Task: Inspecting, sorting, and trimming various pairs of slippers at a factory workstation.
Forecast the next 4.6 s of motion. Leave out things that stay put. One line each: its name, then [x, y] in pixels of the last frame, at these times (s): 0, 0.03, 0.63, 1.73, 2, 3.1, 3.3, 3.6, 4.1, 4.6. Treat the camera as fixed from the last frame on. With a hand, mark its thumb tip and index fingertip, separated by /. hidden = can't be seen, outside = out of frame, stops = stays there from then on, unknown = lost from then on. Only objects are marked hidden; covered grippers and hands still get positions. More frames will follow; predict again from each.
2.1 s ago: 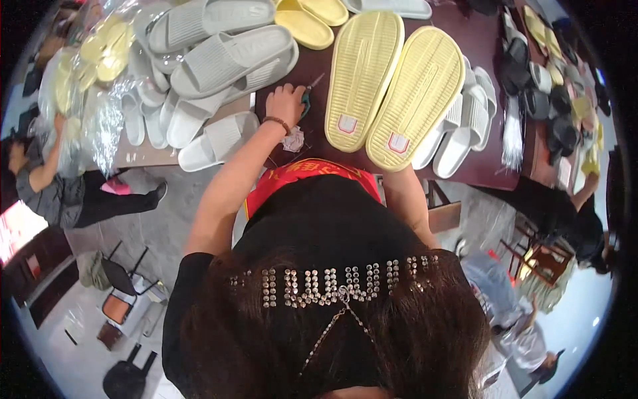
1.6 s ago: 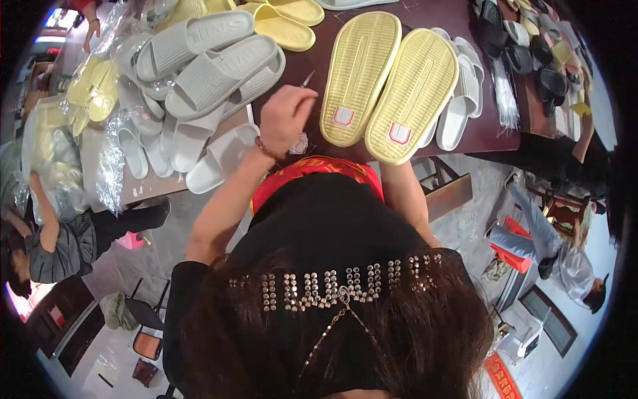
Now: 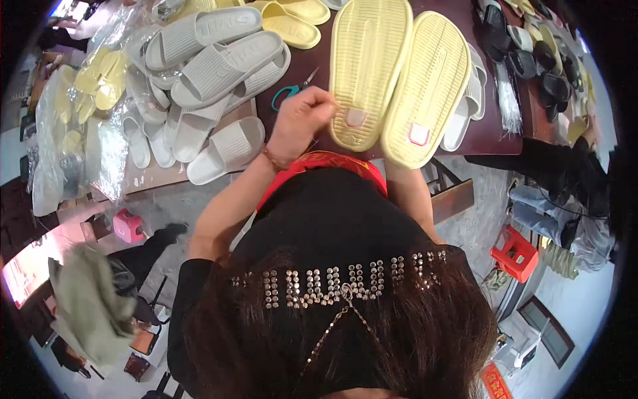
yellow slipper: hidden hidden [372, 72] hidden hidden hidden hidden [357, 53] [361, 53] [363, 52]
yellow slipper: hidden hidden [429, 87] hidden hidden hidden hidden [413, 79] [418, 78] [417, 75]
red-bordered white sticker: hidden hidden [425, 133] hidden hidden hidden hidden [384, 126] stops
left hand: [330, 107]/[335, 107] [326, 104]/[332, 104] [342, 110]/[346, 103] [375, 122]/[377, 111] [394, 137]/[388, 123] [368, 124]/[376, 110] [370, 128]/[379, 114] [364, 130]/[373, 119] [368, 126]/[373, 116] [368, 120]/[371, 110]

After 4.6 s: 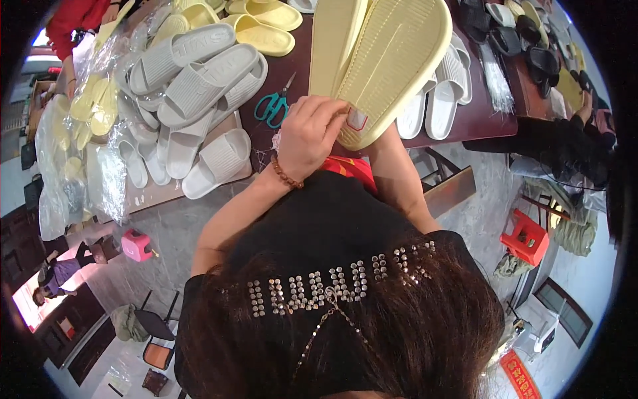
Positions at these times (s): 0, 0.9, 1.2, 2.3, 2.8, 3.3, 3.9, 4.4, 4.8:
yellow slipper: [334, 50] [325, 51] [321, 50] [347, 53] [346, 51] [363, 34] [336, 69] [372, 87] [358, 84]
yellow slipper: [393, 66] [391, 73] [389, 75] [402, 77] [400, 68] [342, 78] [306, 117] [337, 122] [331, 124]
red-bordered white sticker: [356, 119] [358, 127] [359, 129] [314, 129] [284, 138] hidden hidden hidden hidden
left hand: [341, 118]/[342, 108] [342, 118]/[340, 113] [340, 123]/[341, 117] [297, 129]/[296, 127] [282, 144]/[273, 141] [277, 110]/[272, 105] [274, 55]/[279, 45] [268, 107]/[266, 98] [267, 110]/[261, 98]
right hand: [374, 52]/[350, 39] [372, 48]/[348, 54] [376, 48]/[350, 54] [368, 32]/[352, 22] [363, 73]/[354, 62] [364, 61]/[360, 47] [323, 96]/[322, 73] [366, 114]/[364, 97] [349, 104]/[345, 92]

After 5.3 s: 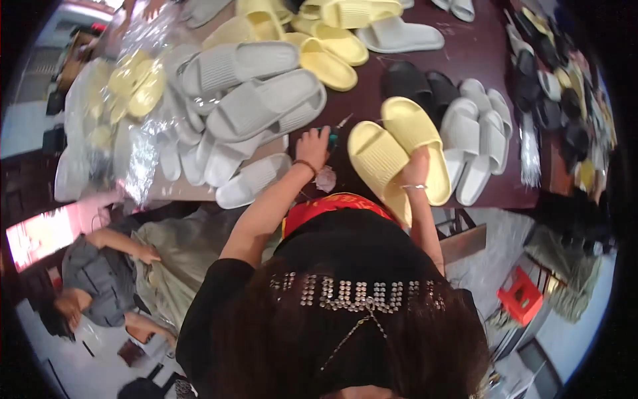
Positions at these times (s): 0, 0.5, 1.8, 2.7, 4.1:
yellow slipper: [417, 142] [415, 122] [461, 177] [445, 158] [430, 191]
yellow slipper: [381, 168] [374, 139] [426, 190] [412, 180] [393, 198]
black slipper: [405, 84] [405, 84] [415, 111] [400, 128] [400, 128]
black slipper: [443, 92] [443, 92] [443, 92] [453, 117] [451, 129]
left hand: [323, 150]/[323, 129] [305, 152]/[302, 133] [417, 99]/[421, 76] [433, 92]/[425, 78] [430, 122]/[439, 87]
right hand: [408, 158]/[408, 154] [391, 141]/[393, 133] [424, 199]/[433, 183] [394, 175]/[400, 167] [400, 200]/[410, 190]

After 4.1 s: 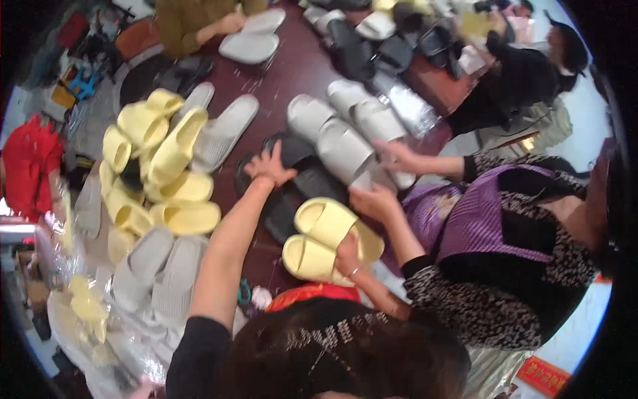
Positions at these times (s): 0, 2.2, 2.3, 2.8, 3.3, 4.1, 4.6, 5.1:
yellow slipper: [337, 227] [375, 137] [380, 145] [446, 115] stops
yellow slipper: [319, 261] [360, 153] [364, 165] [441, 135] stops
teal scissors: [244, 289] [244, 289] [244, 289] [244, 289] [244, 289] [244, 289] [232, 289] [214, 326]
light grey slipper: [181, 279] [181, 279] [181, 279] [181, 279] [169, 283] [260, 262] [256, 270] [256, 270]
light grey slipper: [142, 271] [142, 271] [142, 271] [142, 271] [134, 268] [276, 249] [279, 254] [279, 254]
black slipper: [307, 168] [316, 187] [315, 193] [354, 184] stops
left hand: [295, 174]/[276, 142] [294, 164]/[290, 157] [291, 174]/[287, 163] [171, 317]/[160, 315] [195, 327]/[185, 322] [244, 301]/[238, 291] [234, 302]/[227, 290] [222, 332]/[203, 325]
right hand: [336, 247]/[335, 232] [407, 144]/[404, 140] [404, 148]/[398, 143] [218, 264]/[210, 246] [149, 272]/[148, 263] [274, 232]/[263, 234] [294, 261]/[292, 253] [281, 269]/[281, 256]

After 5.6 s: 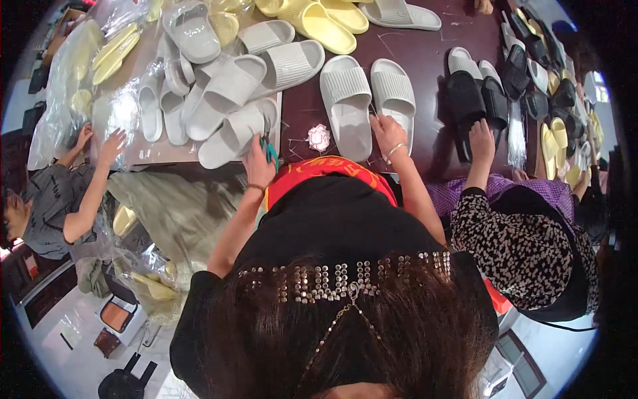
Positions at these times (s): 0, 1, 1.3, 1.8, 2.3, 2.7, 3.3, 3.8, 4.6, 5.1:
teal scissors: [268, 146] [331, 133] [346, 125] [331, 122] [252, 91] [294, 114] [306, 108] [301, 108] [290, 111] [290, 111]
light grey slipper: [347, 107] [347, 107] [347, 107] [347, 107] [347, 107] [347, 107] [353, 108] [390, 76] [453, 82] [462, 89]
light grey slipper: [394, 104] [394, 104] [394, 104] [394, 104] [394, 104] [394, 104] [397, 106] [431, 60] [422, 39] [432, 45]
left hand: [270, 154]/[257, 134] [328, 144]/[336, 129] [341, 140]/[346, 135] [335, 136]/[342, 121] [262, 101]/[252, 82] [296, 124]/[291, 102] [303, 118]/[302, 100] [297, 106]/[304, 94] [327, 98]/[331, 92] [355, 83]/[357, 79]
right hand: [370, 120]/[377, 125] [380, 128]/[380, 125] [379, 131]/[379, 127] [388, 140]/[386, 139] [302, 157]/[305, 156] [284, 171]/[282, 162] [378, 106]/[392, 108] [418, 77]/[412, 68] [414, 76]/[401, 71] [467, 108]/[452, 102]

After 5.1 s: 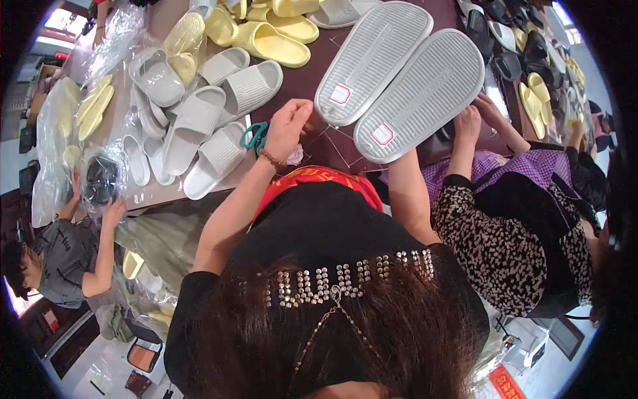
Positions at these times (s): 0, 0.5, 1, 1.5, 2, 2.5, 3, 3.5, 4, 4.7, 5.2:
light grey slipper: [420, 96] [334, 160] [342, 167] [331, 173] [344, 159] [381, 112] [392, 88] [388, 78] [402, 88] [393, 95] [433, 88]
light grey slipper: [373, 64] [345, 110] [357, 114] [333, 117] [308, 93] [276, 94] [307, 135] [337, 129] [368, 127] [392, 128] [430, 112]
left hand: [307, 113]/[309, 108] [283, 88]/[281, 73] [313, 99]/[306, 81] [288, 94]/[292, 76] [266, 97]/[270, 80] [226, 113]/[226, 93] [248, 136]/[251, 118] [304, 126]/[301, 109] [339, 125]/[334, 109] [369, 138]/[359, 116] [205, 156]/[191, 155]
right hand: [425, 116]/[410, 112] [343, 125]/[336, 108] [338, 138]/[329, 123] [327, 141]/[319, 129] [353, 141]/[351, 120] [390, 121]/[388, 110] [387, 111]/[405, 100] [363, 120]/[396, 93] [408, 125]/[394, 105] [418, 127]/[408, 109] [442, 130]/[449, 129]

